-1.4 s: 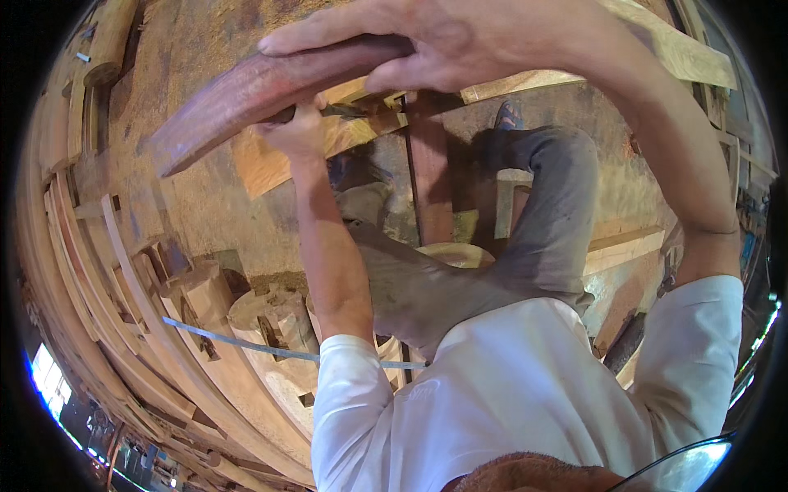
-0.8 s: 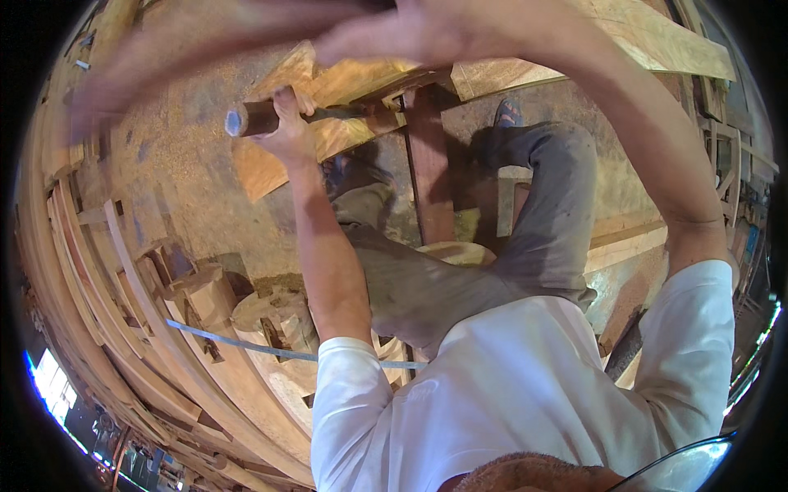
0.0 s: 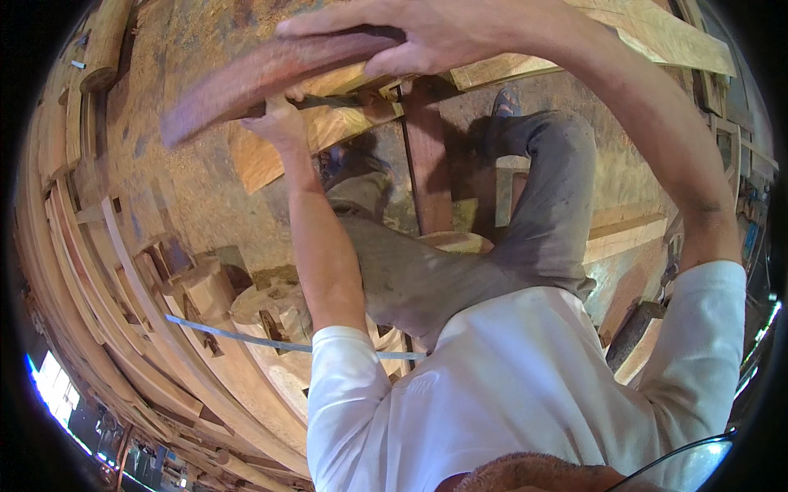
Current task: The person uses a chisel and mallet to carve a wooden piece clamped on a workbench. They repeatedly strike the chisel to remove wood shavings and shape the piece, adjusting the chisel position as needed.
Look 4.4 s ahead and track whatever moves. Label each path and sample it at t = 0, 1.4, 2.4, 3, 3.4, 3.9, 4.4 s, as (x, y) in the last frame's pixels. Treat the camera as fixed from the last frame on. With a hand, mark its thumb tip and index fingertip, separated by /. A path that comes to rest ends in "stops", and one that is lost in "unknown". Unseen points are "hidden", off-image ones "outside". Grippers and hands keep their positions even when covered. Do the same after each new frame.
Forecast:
wooden-handled chisel: (286, 105) (295, 98) (290, 105) (274, 108) (303, 79) (288, 91) (288, 99)
dark wooden club mallet: (277, 68) (533, 81) (551, 71) (283, 69) (521, 48) (491, 30) (252, 52)
left hand: (271, 67)/(272, 84) (295, 61)/(304, 78) (288, 71)/(298, 89) (242, 80)/(248, 91) (305, 39)/(305, 59) (290, 57)/(292, 73) (290, 64)/(288, 83)
right hand: (364, 53)/(286, 22) outside (367, 76)/(275, 23) (393, 71)/(325, 17) (385, 32)/outside (350, 18)/outside (356, 73)/(262, 27)

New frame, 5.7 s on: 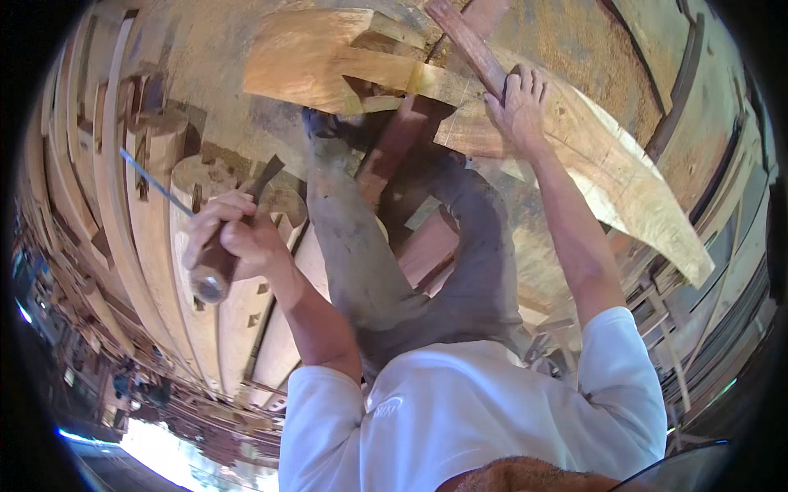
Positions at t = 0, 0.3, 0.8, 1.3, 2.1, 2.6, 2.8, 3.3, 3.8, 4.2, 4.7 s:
wooden-handled chisel: (229, 237) (270, 253) (264, 237) (344, 233) (521, 227) (508, 120) (504, 115) (496, 120) (488, 117) (297, 38) (309, 66)
dark wooden club mallet: (480, 59) (496, 72) (544, 36) (677, 23) hidden hidden hidden outside outside outside outside
left hand: (225, 224)/(217, 211) (286, 227)/(268, 229) (278, 227)/(269, 230) (349, 227)/(345, 230) (517, 214)/(529, 226) (468, 103)/(466, 127) (460, 99)/(465, 125) (458, 103)/(468, 132) (451, 98)/(459, 128) (275, 12)/(254, 21) (280, 48)/(283, 74)
right hand: (493, 94)/(517, 79) (491, 93)/(512, 74) (552, 64)/(580, 52) (668, 33)/(692, 38) unknown

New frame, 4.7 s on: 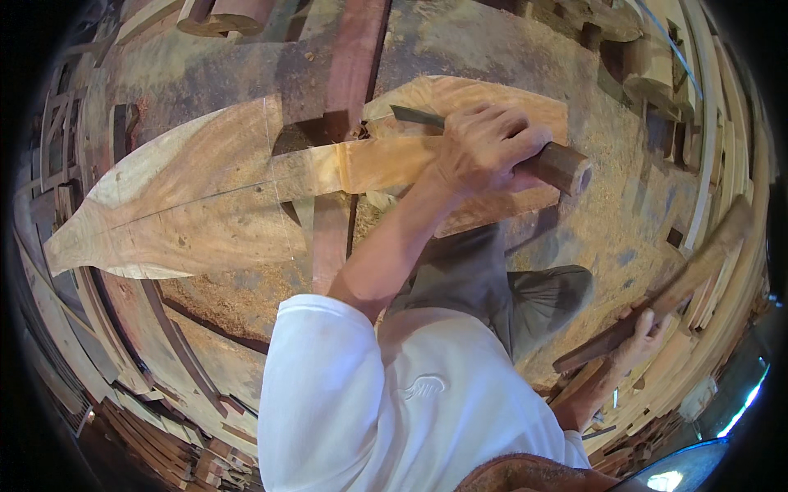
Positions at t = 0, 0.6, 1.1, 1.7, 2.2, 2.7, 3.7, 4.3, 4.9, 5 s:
wooden-handled chisel: (505, 148) (496, 144) (504, 147) (501, 134) (495, 132) (496, 180) (492, 166) (493, 163) (492, 140) (497, 135)
dark wooden club mallet: (671, 295) (652, 209) (669, 303) (680, 306) (608, 193) (647, 289) (669, 273) (666, 312) (661, 222) (671, 298)
left hand: (550, 177)/(543, 137) (540, 158)/(535, 135) (533, 164)/(528, 140) (527, 154)/(528, 125) (520, 163)/(524, 136) (527, 209)/(536, 177) (519, 194)/(528, 163) (519, 189)/(527, 160) (528, 162)/(528, 126) (530, 161)/(530, 122)
right hand: (649, 310)/(655, 298) (611, 284)/(637, 242) (656, 304)/(664, 274) (658, 334)/(666, 287) (582, 264)/(621, 231) (616, 306)/(641, 286) (589, 317)/(620, 282) (586, 337)/(616, 293) (601, 282)/(637, 255) (619, 296)/(636, 270)

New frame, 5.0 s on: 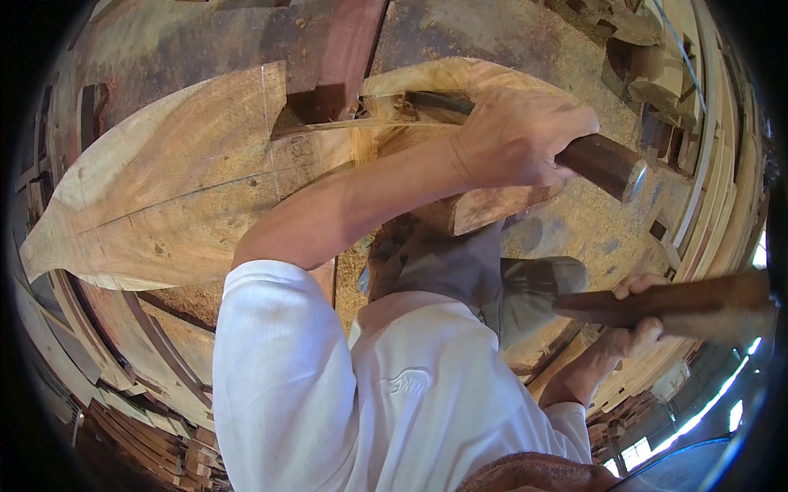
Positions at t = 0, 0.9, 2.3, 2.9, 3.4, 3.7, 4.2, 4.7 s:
wooden-handled chisel: (539, 138) (536, 127) (537, 130) (535, 109) (525, 109) (531, 131) (532, 128) (536, 125)
dark wooden club mallet: (677, 307) (666, 316) (693, 298) (689, 235) (690, 308) (689, 214) (683, 203) (692, 316)
left hand: (569, 168)/(580, 132) (579, 158)/(582, 124) (579, 155)/(577, 127) (586, 139)/(577, 102) (565, 131)/(559, 97) (574, 164)/(579, 135) (585, 157)/(588, 128) (582, 160)/(587, 129)
right hand: (633, 303)/(646, 278) (659, 320)/(667, 279) (660, 319)/(664, 262) (649, 278)/(664, 241) (658, 305)/(664, 256) (627, 270)/(652, 238) (633, 280)/(644, 250) (685, 308)/(687, 274)

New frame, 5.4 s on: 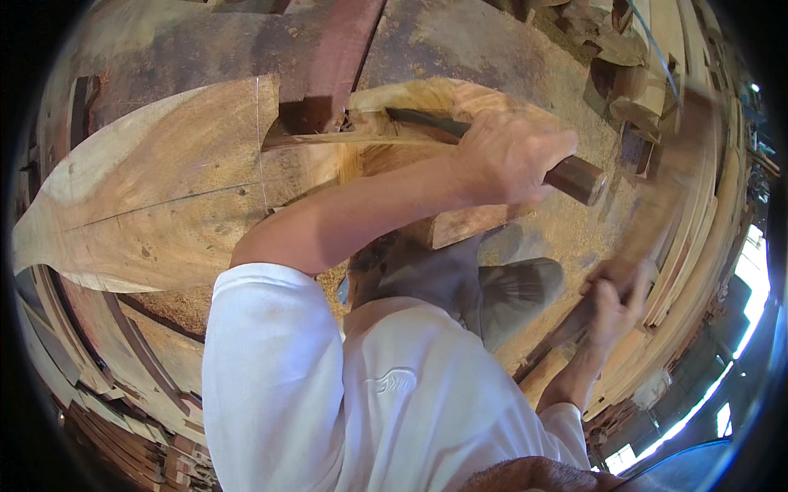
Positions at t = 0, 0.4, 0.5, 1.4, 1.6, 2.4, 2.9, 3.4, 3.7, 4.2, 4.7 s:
wooden-handled chisel: (511, 148) (507, 142) (506, 141) (502, 130) (499, 140) (498, 127) (482, 143) (527, 168) (526, 158) (515, 152) (526, 159)
dark wooden club mallet: (650, 228) (655, 219) (669, 291) (666, 331) (613, 180) (614, 167) (640, 184) (694, 278) (689, 282) (697, 287) (697, 290)
left hand: (548, 176)/(554, 146) (547, 173)/(549, 147) (547, 172)/(548, 145) (537, 158)/(539, 129) (531, 174)/(535, 149) (530, 151)/(530, 121) (547, 179)/(541, 149) (559, 196)/(563, 172) (565, 187)/(562, 163) (558, 179)/(553, 157) (565, 190)/(562, 159)
right hand: (602, 284)/(632, 256) (606, 277)/(627, 247) (635, 299)/(643, 263) (672, 328)/(669, 286) (593, 264)/(622, 233) (586, 258)/(613, 221) (584, 259)/(607, 220) (672, 304)/(674, 236) (645, 314)/(656, 240) (665, 318)/(663, 246) (673, 309)/(674, 256)

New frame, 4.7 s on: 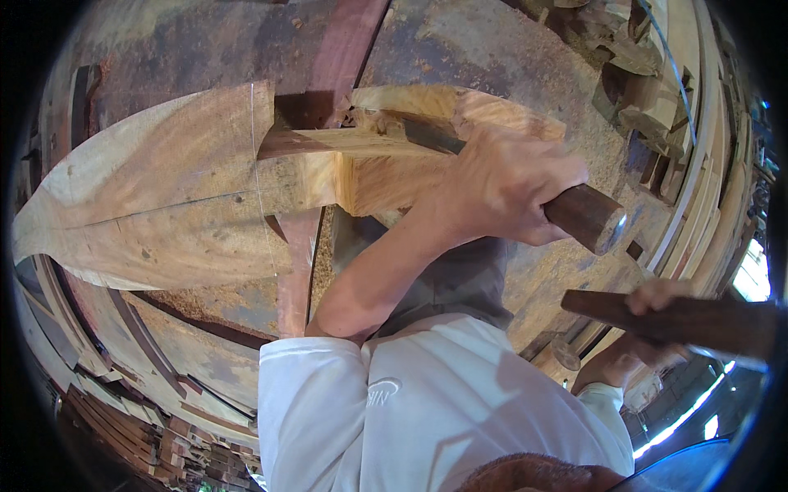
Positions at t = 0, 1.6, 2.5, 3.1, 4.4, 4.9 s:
wooden-handled chisel: (523, 182) (520, 157) (513, 154) (499, 157) (512, 183) (515, 169)
dark wooden club mallet: (683, 322) (664, 313) (669, 330) (595, 188) (657, 297) (670, 294)
left hand: (560, 215)/(561, 186) (558, 172)/(555, 150) (544, 174)/(550, 149) (534, 171)/(538, 155) (542, 213)/(551, 190) (547, 199)/(557, 165)
right hand: (657, 339)/(665, 284) (684, 305)/(696, 271) (684, 335)/(690, 291) (600, 290)/(634, 250) (647, 322)/(670, 255) (639, 324)/(667, 247)

